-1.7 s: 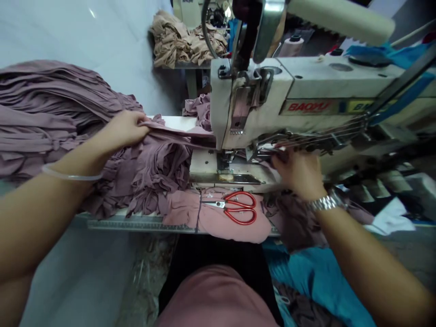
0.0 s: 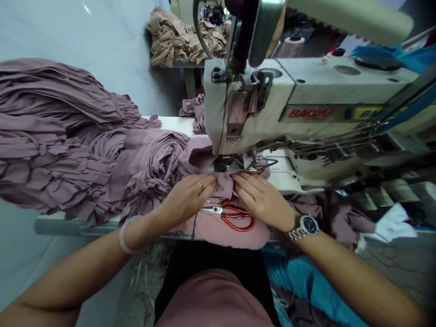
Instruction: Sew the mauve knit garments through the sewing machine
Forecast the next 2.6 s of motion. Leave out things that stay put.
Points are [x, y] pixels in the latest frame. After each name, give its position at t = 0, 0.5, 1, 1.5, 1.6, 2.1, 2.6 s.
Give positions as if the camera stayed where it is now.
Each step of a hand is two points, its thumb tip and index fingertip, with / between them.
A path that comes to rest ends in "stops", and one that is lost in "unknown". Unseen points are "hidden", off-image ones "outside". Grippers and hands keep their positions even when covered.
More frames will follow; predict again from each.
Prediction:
left hand: [206, 191]/[212, 187] [212, 192]/[219, 184] [216, 193]/[221, 179] [216, 194]/[222, 177] [216, 194]/[222, 177] [215, 189]/[221, 175] [216, 188]/[221, 181]
right hand: [241, 194]/[234, 189] [237, 195]/[226, 181] [235, 195]/[225, 181] [229, 196]/[223, 185] [231, 195]/[223, 183] [225, 189]/[222, 173] [227, 187]/[222, 176]

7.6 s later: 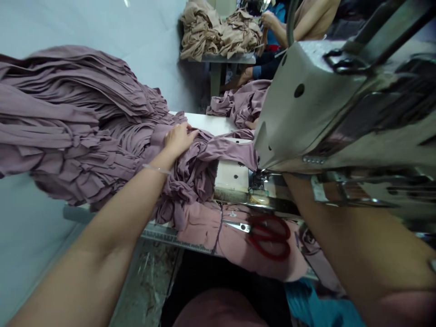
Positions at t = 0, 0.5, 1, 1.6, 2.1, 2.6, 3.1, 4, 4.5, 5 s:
mauve knit garment: [187, 145] [224, 129] [228, 148] [240, 164] [230, 161] [230, 160] [229, 159] [229, 157] [231, 154] [234, 158]
left hand: [197, 133]/[192, 130] [229, 109]/[229, 108] [175, 135]/[166, 134] [235, 205]/[233, 188] [243, 209]/[257, 201] [244, 216]/[258, 204] [246, 211]/[257, 197] [245, 209]/[259, 193] [249, 204]/[258, 190] [248, 209]/[258, 202]

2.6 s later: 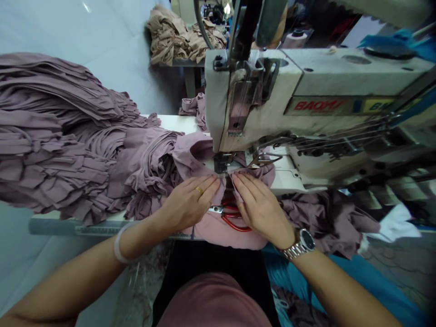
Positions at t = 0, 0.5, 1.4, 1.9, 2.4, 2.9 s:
left hand: [209, 195]/[220, 183] [213, 192]/[221, 179] [212, 190]/[222, 175] [214, 185]/[221, 173] [213, 189]/[221, 182] [218, 182]/[221, 172]
right hand: [237, 197]/[232, 177] [235, 196]/[228, 179] [231, 194]/[224, 177] [227, 189]/[224, 171] [229, 187]/[223, 179] [230, 180]/[224, 171]

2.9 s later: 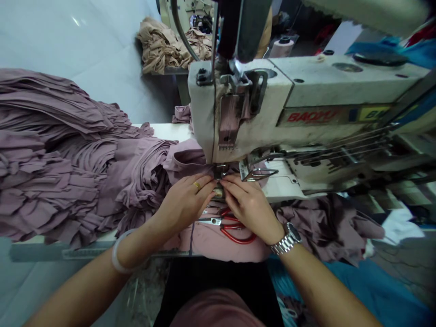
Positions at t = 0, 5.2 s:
left hand: [214, 195]/[216, 183] [158, 129]/[165, 123]

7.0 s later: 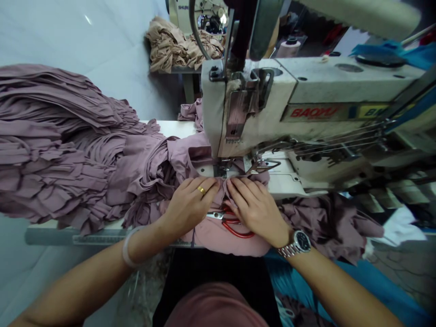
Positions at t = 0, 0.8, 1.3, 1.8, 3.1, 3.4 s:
left hand: [211, 195]/[219, 185] [212, 196]/[220, 181] [213, 194]/[220, 181] [212, 193]/[221, 179] [218, 187]/[220, 179] [219, 188]/[222, 181]
right hand: [231, 200]/[230, 182] [231, 198]/[225, 180] [227, 196]/[222, 179] [228, 196]/[223, 179] [231, 188]/[223, 177] [230, 189]/[223, 178]

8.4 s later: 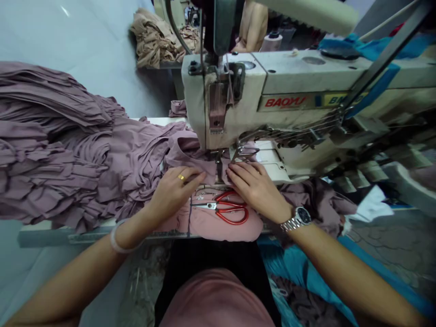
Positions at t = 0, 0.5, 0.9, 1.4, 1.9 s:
right hand: [232, 185]/[225, 174] [230, 183]/[227, 177] [224, 186]/[221, 174] [222, 188]/[221, 172] [222, 191]/[214, 178]

